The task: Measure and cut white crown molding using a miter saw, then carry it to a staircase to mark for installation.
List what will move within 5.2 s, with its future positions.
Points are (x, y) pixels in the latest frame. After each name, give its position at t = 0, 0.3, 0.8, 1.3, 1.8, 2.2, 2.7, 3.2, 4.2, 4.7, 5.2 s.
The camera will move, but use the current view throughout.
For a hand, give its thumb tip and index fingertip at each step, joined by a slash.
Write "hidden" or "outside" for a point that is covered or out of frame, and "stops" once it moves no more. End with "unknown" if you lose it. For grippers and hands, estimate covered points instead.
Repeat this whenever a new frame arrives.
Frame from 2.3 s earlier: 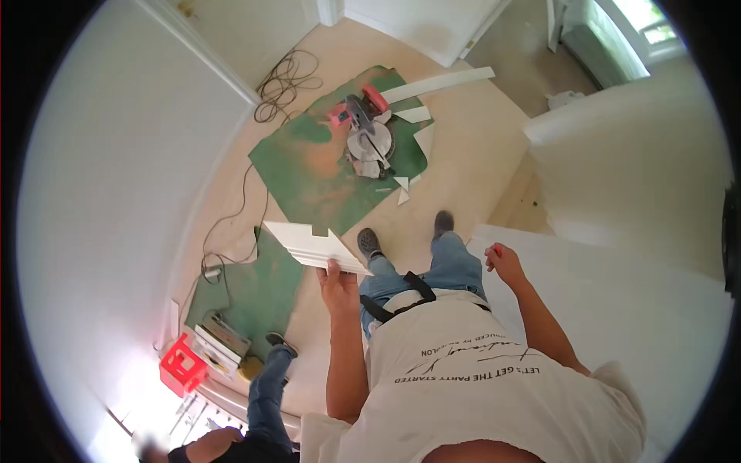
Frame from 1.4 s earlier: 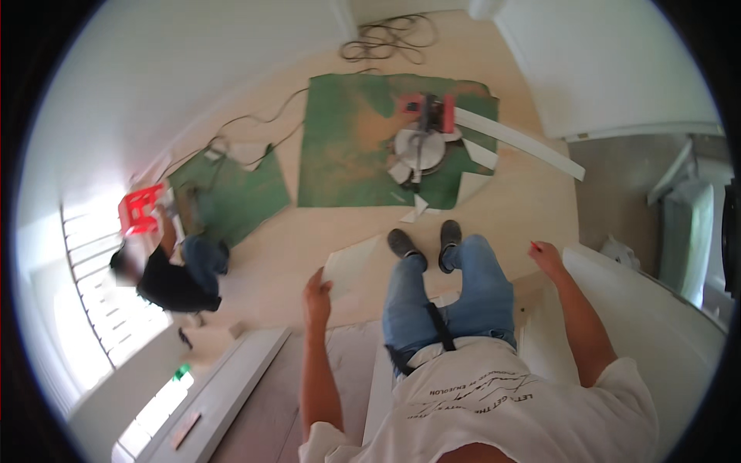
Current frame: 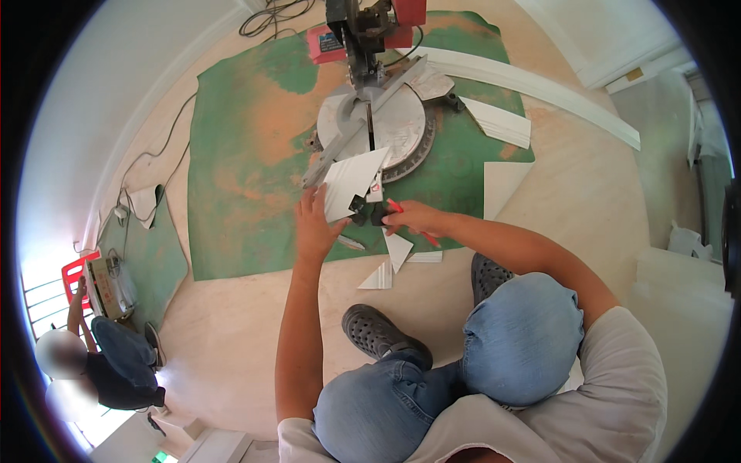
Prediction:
red pencil: (412, 222) (398, 223) (398, 226) (397, 228) (389, 226) (418, 196) (453, 141) (452, 145) (475, 127) (447, 112) (457, 116)
red and gray miter saw: (367, 90) (367, 90) (367, 90) (367, 90) (363, 97) (353, 96) (324, 118) (329, 114) (324, 114) (328, 118) (334, 120)
left hand: (343, 216)/(325, 186) (332, 222)/(319, 194) (332, 214)/(326, 192) (325, 210)/(321, 187) (328, 210)/(324, 184) (328, 214)/(323, 188) (327, 220)/(320, 192) (331, 220)/(323, 194) (331, 216)/(323, 191) stops
right hand: (386, 219)/(383, 220) (374, 221)/(368, 219) (369, 222)/(372, 221) (368, 223)/(375, 227) (363, 224)/(365, 220) (415, 216)/(416, 210) (456, 162)/(454, 137) (458, 167)/(461, 165) (456, 151)/(449, 101) (458, 133)/(443, 97) (452, 121)/(450, 99)

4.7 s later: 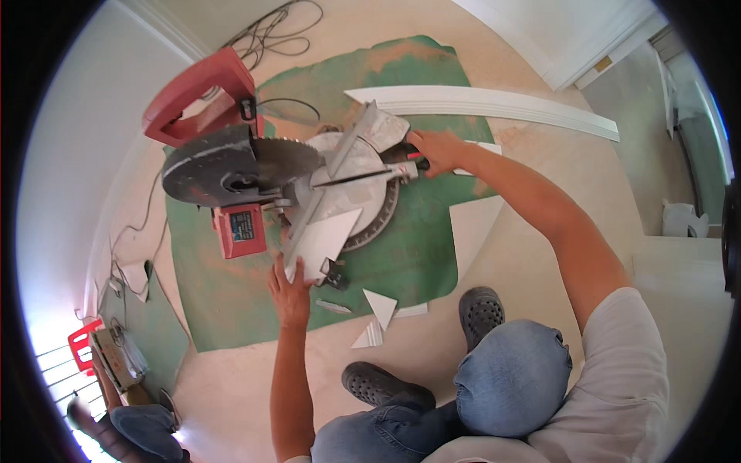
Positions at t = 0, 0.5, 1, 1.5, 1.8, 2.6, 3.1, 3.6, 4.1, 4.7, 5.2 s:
short notched white crown molding piece: (322, 241) (327, 241) (331, 236) (330, 235) (331, 233) (345, 209) (350, 200) stops
red pencil: (417, 155) (427, 159) (429, 154) (462, 178) (456, 168) (455, 167) (456, 167) (429, 160) (409, 157) (409, 156) (403, 160)
left hand: (311, 283)/(300, 258) (312, 282)/(303, 258) (315, 276)/(306, 253) (317, 276)/(305, 252) (318, 273)/(306, 250) (330, 253)/(324, 229) (338, 241)/(330, 217) (347, 241)/(330, 221) stops
right hand: (431, 175)/(410, 139) (422, 166)/(417, 141) (422, 160)/(423, 143) (429, 142)/(433, 160) (430, 141)/(433, 157) (432, 143)/(437, 158) (433, 142)/(437, 159) (413, 162)/(418, 158) (392, 170)/(394, 166) stops

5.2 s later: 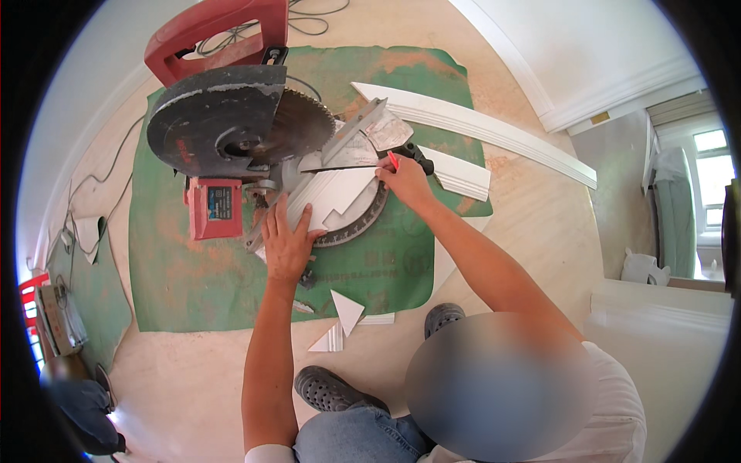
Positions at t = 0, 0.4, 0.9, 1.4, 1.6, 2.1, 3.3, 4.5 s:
short notched white crown molding piece: (332, 193) (333, 188) (358, 238) (327, 235) (321, 214) (331, 198) (335, 194) (337, 197)
red pencil: (395, 162) (408, 179) (407, 190) (415, 234) (399, 198) (433, 165) hidden hidden
red and gray miter saw: (282, 172) (282, 172) (282, 172) (282, 172) (282, 172) (282, 172) (277, 169) (310, 164)
left hand: (321, 232)/(309, 207) (321, 230)/(310, 203) (353, 254)/(341, 234) (329, 245)/(326, 236) (338, 259)/(331, 256) (319, 236)/(316, 212) (324, 235)/(321, 210) (316, 238)/(313, 211)
right hand: (377, 171)/(381, 170) (379, 167)/(381, 164) (371, 186)/(369, 170) (384, 228)/(381, 230) (369, 188)/(367, 187) (411, 161)/(408, 161) (186, 49)/(186, 37) (401, 77)/(400, 47)

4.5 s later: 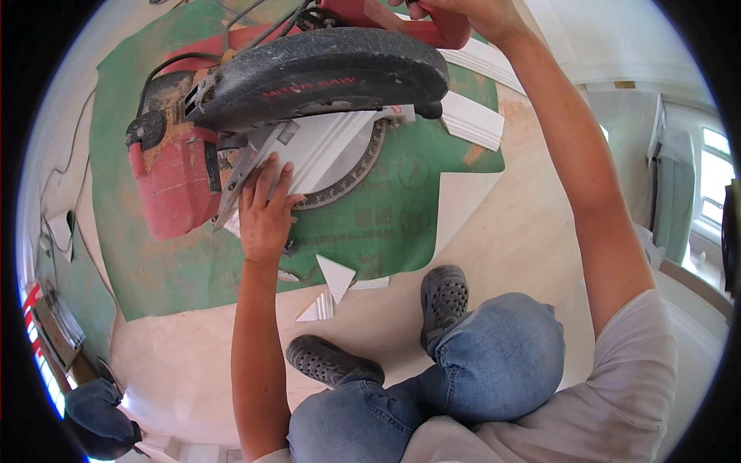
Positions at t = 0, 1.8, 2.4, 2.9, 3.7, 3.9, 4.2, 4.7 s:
red and gray miter saw: (278, 117) (275, 120) (271, 122) (253, 130) (256, 127) (267, 120) stops

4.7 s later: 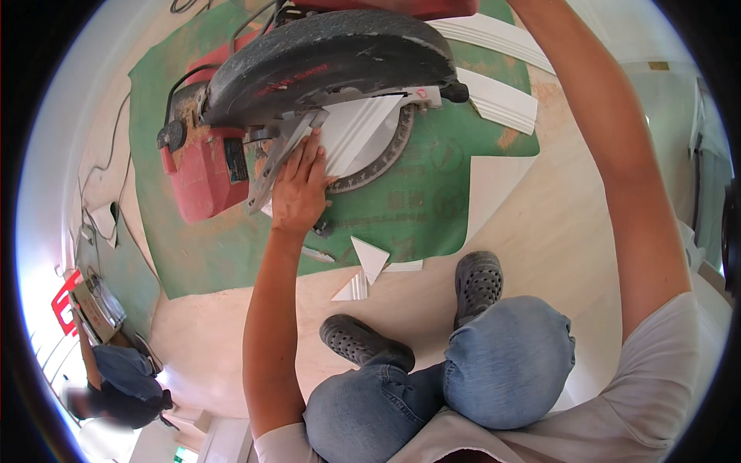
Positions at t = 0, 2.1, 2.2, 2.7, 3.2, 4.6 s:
red pencil: hidden hidden (481, 21) (472, 101) (470, 103) (452, 94)
red and gray miter saw: (295, 111) hidden (273, 120) (278, 116) stops

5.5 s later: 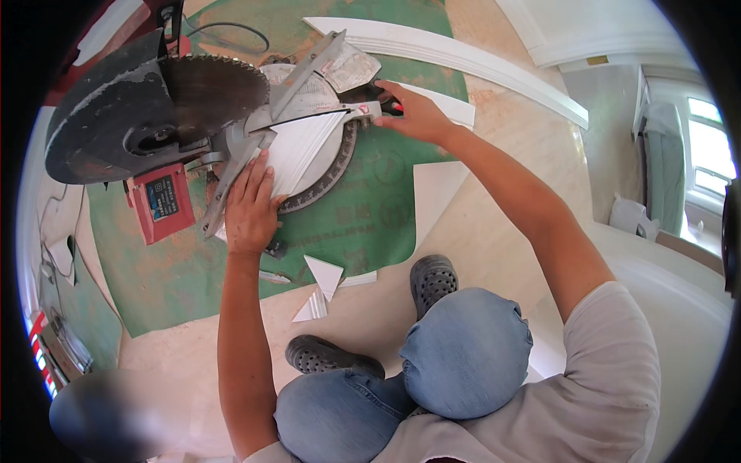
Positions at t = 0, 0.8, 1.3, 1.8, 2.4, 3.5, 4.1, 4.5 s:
red pencil: (397, 108) (431, 135) (426, 115) (416, 96) (419, 96) (419, 117) (413, 98) (421, 122)
right hand: (379, 116)/(384, 82) (399, 87)/(400, 108) (397, 105)/(394, 99) (394, 112)/(394, 96) (384, 106)/(375, 79) (376, 118)/(387, 79) (399, 109)/(394, 93) (398, 90)/(394, 107)

